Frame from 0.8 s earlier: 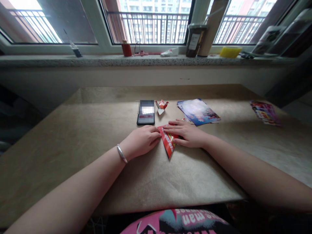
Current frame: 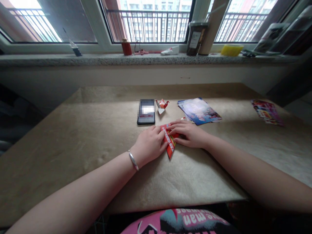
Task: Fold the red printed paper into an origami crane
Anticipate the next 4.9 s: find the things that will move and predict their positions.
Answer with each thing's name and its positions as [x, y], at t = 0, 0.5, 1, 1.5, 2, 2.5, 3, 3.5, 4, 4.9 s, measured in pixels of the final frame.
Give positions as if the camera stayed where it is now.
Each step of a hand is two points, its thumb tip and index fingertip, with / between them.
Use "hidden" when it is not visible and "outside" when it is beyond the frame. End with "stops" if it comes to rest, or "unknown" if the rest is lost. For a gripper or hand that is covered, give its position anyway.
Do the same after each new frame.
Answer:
red printed paper with blue reverse: [170, 138] [170, 137] [171, 136] [171, 135] [172, 134] [173, 132] stops
left hand: [169, 142]/[165, 137] [169, 141]/[167, 135] [170, 143]/[168, 136] [171, 144]/[171, 135] [172, 143]/[174, 136] [172, 144]/[175, 138] [172, 144]/[177, 142] stops
right hand: [174, 141]/[169, 137] [175, 140]/[170, 139] [175, 141]/[173, 141] [176, 139]/[175, 141] [180, 140]/[179, 142] [181, 140]/[178, 142] [181, 140]/[178, 142] [181, 140]/[180, 141] [182, 136]/[181, 139] [185, 128]/[185, 130]

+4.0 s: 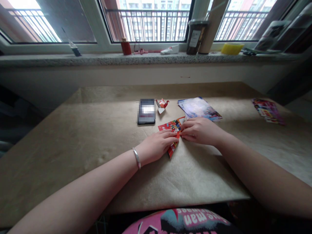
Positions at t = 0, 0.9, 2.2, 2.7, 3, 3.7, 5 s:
right hand: [183, 136]/[182, 138] [185, 127]/[186, 130] [188, 120]/[188, 121] [184, 132]/[184, 134] [183, 138]/[181, 141] [180, 150]/[179, 155] [187, 122]/[185, 120]

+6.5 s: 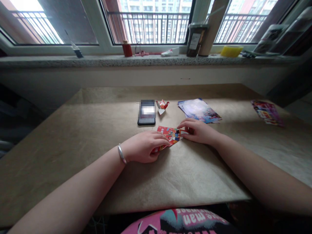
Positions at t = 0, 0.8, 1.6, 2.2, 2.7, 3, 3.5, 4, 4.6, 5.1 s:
red printed paper with blue reverse: [171, 136] [170, 133] [168, 130] [168, 129] [169, 127] [168, 129] [167, 128] [168, 129] [170, 130] [167, 128]
left hand: [157, 153]/[172, 147] [163, 141]/[166, 136] [163, 136]/[166, 133] [162, 136]/[166, 133] [161, 136]/[168, 135] [162, 135]/[167, 134] [161, 136]/[166, 135] [161, 135]/[166, 135] [161, 138]/[167, 138] [162, 135]/[167, 136]
right hand: [183, 135]/[179, 131] [179, 141]/[175, 135] [174, 134]/[168, 127] [175, 135]/[168, 132] [177, 134]/[170, 127] [175, 133]/[167, 129] [173, 135]/[169, 135] [174, 134]/[168, 130] [175, 137]/[172, 127] [173, 135]/[169, 135]

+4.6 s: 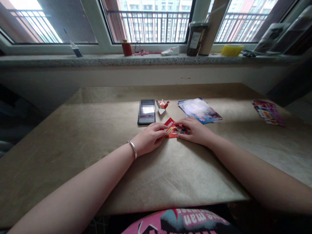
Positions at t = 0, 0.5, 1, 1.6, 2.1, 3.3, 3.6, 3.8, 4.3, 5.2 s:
left hand: [163, 137]/[169, 137] [164, 135]/[169, 135] [164, 136]/[169, 136] [161, 136]/[162, 138] [156, 136]/[156, 140] [146, 136]/[147, 140] [162, 139]/[166, 138] [163, 138]/[169, 136] [163, 138]/[167, 137] [159, 135]/[165, 135]
right hand: [177, 136]/[174, 126] [176, 134]/[171, 135] [176, 134]/[170, 136] [178, 135]/[172, 136] [179, 134]/[172, 137] [179, 135]/[173, 137] [177, 135]/[171, 135] [175, 136]/[168, 136] [178, 136]/[170, 136] [181, 134]/[171, 134]

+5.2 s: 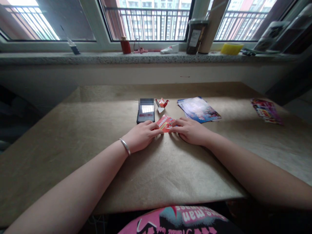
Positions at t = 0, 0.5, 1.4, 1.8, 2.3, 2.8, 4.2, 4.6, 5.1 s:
red printed paper with blue reverse: [167, 125] [168, 126] [168, 126] [168, 126] [168, 126] [167, 129] [170, 132] stops
left hand: [157, 134]/[163, 133] [150, 133]/[155, 136] [144, 132]/[147, 137] [144, 133]/[146, 138] [147, 132]/[151, 132] [157, 135]/[157, 134] [161, 138]/[165, 136] [159, 137]/[163, 136] [156, 136]/[161, 137]
right hand: [179, 132]/[169, 132] [188, 131]/[179, 133] [195, 127]/[189, 132] [200, 126]/[193, 132] [197, 125]/[193, 129] [182, 130]/[177, 129] [174, 133]/[172, 120] [177, 129]/[175, 127] [177, 136]/[174, 128]

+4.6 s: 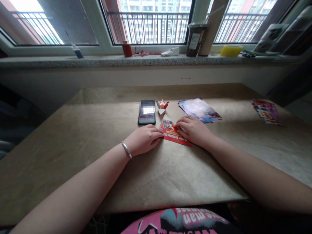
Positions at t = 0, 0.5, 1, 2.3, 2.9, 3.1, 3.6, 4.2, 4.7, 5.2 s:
red printed paper with blue reverse: [171, 133] [171, 132] [172, 131] [176, 126] [177, 127] [177, 127] [176, 127] [176, 130] stops
left hand: [160, 138]/[164, 138] [157, 138]/[161, 139] [160, 138]/[167, 137] [161, 138]/[166, 137] [162, 139]/[166, 137] [162, 140]/[166, 136] [163, 141]/[166, 134] [165, 145]/[167, 134] stops
right hand: [177, 130]/[176, 128] [177, 137]/[174, 129] [174, 143]/[174, 130] [190, 125]/[193, 125] [187, 124]/[194, 127] [188, 124]/[193, 123] [188, 122]/[188, 117] [189, 128]/[186, 124] [189, 128]/[186, 124] [192, 137]/[178, 132]

